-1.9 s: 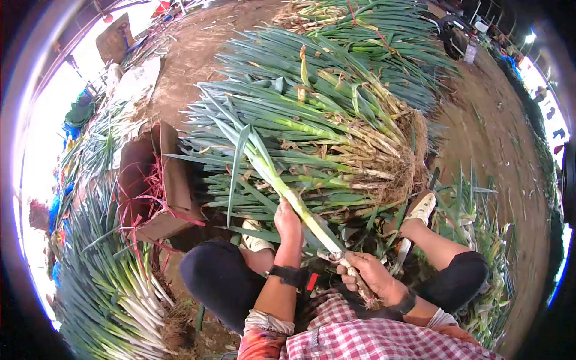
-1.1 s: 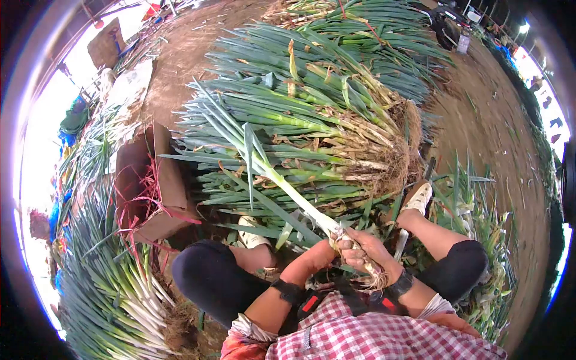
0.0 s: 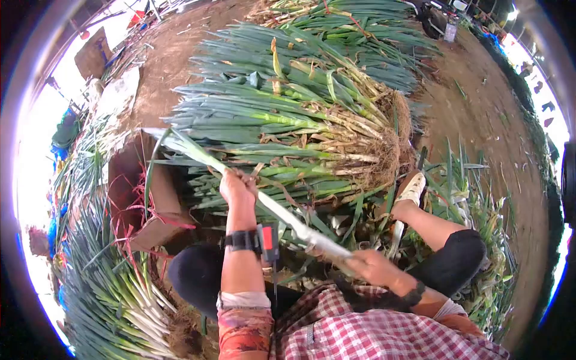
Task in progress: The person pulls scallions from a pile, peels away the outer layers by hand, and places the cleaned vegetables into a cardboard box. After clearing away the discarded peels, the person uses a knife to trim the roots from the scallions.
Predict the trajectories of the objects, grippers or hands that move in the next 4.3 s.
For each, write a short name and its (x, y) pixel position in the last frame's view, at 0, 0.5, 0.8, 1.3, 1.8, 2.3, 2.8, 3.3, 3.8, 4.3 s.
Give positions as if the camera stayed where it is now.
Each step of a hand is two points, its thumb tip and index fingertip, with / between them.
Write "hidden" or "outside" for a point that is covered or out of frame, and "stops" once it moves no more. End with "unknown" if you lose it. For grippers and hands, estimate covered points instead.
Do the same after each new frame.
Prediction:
scallion: (229, 175) (195, 170) (157, 157) (129, 215) stops
scallion: hidden hidden hidden hidden (271, 162) (300, 154) (299, 168) (227, 128) (289, 161) (308, 130)
left hand: (222, 168)/(232, 172) (172, 154)/(183, 157) (154, 143)/(163, 148) (147, 207)/(142, 209) (132, 178)/(136, 169) (284, 196)/(288, 193) (292, 168)/(293, 169) (197, 77)/(209, 78) (278, 160)/(284, 164) (349, 253)/(348, 251)
right hand: (348, 262)/(345, 267) (399, 283)/(398, 290) (381, 263)/(386, 266) (364, 268)/(374, 265) (344, 236)/(355, 231) (351, 171)/(352, 160) (357, 227)/(356, 203) (373, 236)/(372, 223) (332, 246)/(338, 226) (364, 181)/(355, 192)

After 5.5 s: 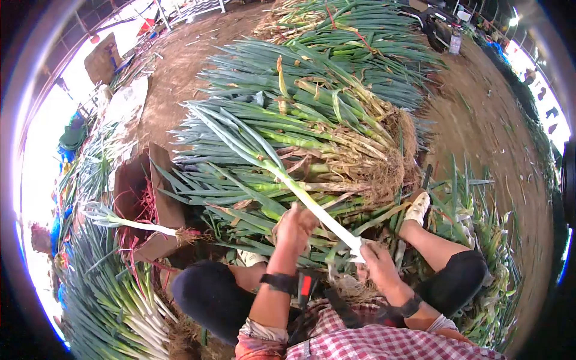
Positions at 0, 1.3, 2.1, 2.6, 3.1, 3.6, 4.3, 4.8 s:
scallion: (293, 186) (286, 193) (272, 199) (227, 191) (120, 198) (141, 219) stops
scallion: hidden hidden hidden hidden hidden (281, 233) (326, 196) (280, 189)
left hand: (295, 204)/(302, 209) (293, 198)/(300, 206) (271, 197)/(279, 195) (211, 176)/(219, 177) (110, 191)/(115, 190) (135, 204)/(134, 205) (345, 235)/(337, 224) (268, 183)/(275, 179)
right hand: (363, 247)/(355, 252) (324, 240)/(334, 229) (313, 220)/(308, 205) (351, 288)/(352, 288) (353, 272)/(362, 271) (346, 254)/(352, 244) (369, 228)/(376, 219) (345, 268)/(350, 252)

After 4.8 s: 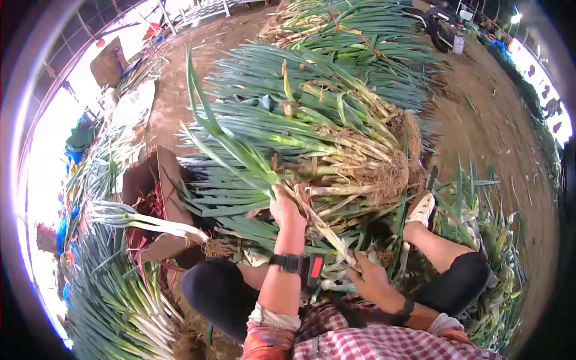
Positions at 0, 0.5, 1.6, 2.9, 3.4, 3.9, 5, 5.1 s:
scallion: (286, 191) (299, 192) (291, 204) (267, 208) (273, 213) (278, 208) (232, 166) (226, 161)
left hand: (274, 184)/(281, 181) (305, 220)/(312, 224) (277, 187)/(281, 197) (272, 211)/(279, 212) (288, 220)/(297, 222) (285, 215)/(293, 221) (239, 161)/(244, 163) (230, 158)/(233, 158)
right hand: (349, 268)/(353, 252) (363, 238)/(357, 246) (362, 274)/(361, 257) (321, 266)/(322, 251) (326, 257)/(325, 252) (328, 245)/(329, 239) (362, 278)/(368, 280) (361, 276)/(366, 278)

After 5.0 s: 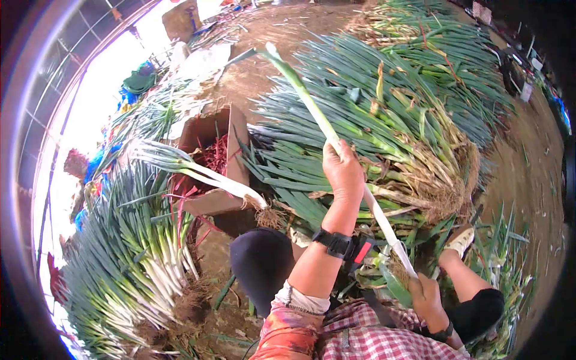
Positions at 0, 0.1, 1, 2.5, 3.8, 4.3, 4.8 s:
scallion: (335, 142) (330, 135) (220, 166) stops
scallion: hidden hidden hidden (348, 239) (392, 190) (339, 187) (343, 192)
left hand: (341, 140)/(344, 143) (332, 134)/(334, 135) (234, 172)/(228, 165) (254, 194)/(255, 184) (389, 202)/(389, 188) (330, 171)/(337, 170) (325, 168)/(337, 168)
right hand: (411, 282)/(413, 286) (411, 280)/(413, 284) (373, 240)/(378, 225) (360, 259)/(365, 257) (400, 244)/(402, 237) (389, 251)/(393, 248) (372, 268)/(370, 269)

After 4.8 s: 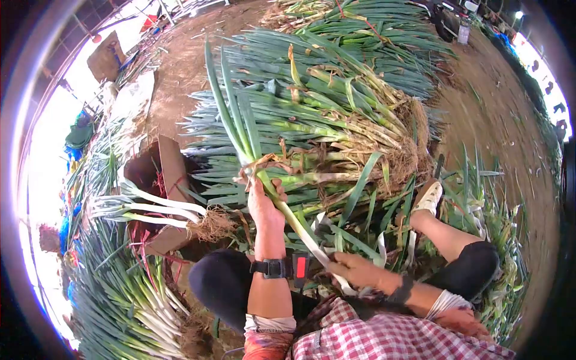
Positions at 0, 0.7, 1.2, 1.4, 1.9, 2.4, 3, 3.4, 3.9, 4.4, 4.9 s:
scallion: (275, 196) (280, 200) (304, 170) (297, 175) (285, 199) (287, 205) (288, 205) (292, 197) (291, 201) (302, 194) (357, 242)
left hand: (250, 177)/(263, 173) (266, 191)/(275, 182) (346, 266)/(344, 264) (344, 264)/(343, 262) (298, 200)/(300, 208) (381, 241)/(373, 239) (279, 197)/(284, 202) (281, 193)/(291, 189) (283, 193)/(288, 198) (326, 206)/(330, 210) (301, 195)/(305, 197)
right hand: (331, 264)/(331, 264) (338, 255)/(345, 256) (345, 215)/(348, 228) (347, 220)/(354, 226) (345, 252)/(347, 239) (342, 247)/(342, 239) (374, 250)/(366, 250) (378, 235)/(381, 216) (371, 272)/(372, 274) (351, 244)/(356, 228) (460, 288)/(458, 281)

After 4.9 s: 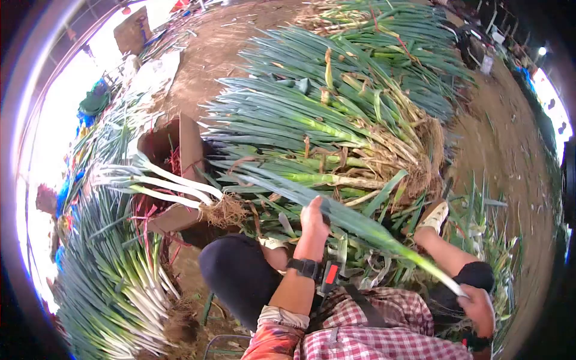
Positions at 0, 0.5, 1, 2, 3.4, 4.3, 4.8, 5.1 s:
scallion: (383, 238) (194, 171) (160, 182) (177, 177) stops
scallion: hidden hidden hidden (329, 182) (347, 171) (354, 166) (339, 168) (360, 166)
left hand: (322, 193)/(325, 196) (177, 133)/(154, 123) (176, 178)/(166, 167) (331, 179)/(332, 180) (334, 162)/(342, 165) (350, 206)/(350, 205) (334, 171)/(333, 173) (429, 291)/(432, 283)
right hand: (458, 301)/(457, 294) (371, 249)/(361, 226) (247, 201)/(243, 191) (369, 219)/(376, 210) (400, 253)/(391, 270) (403, 241)/(392, 254) (385, 254)/(384, 254) (388, 232)/(382, 231)

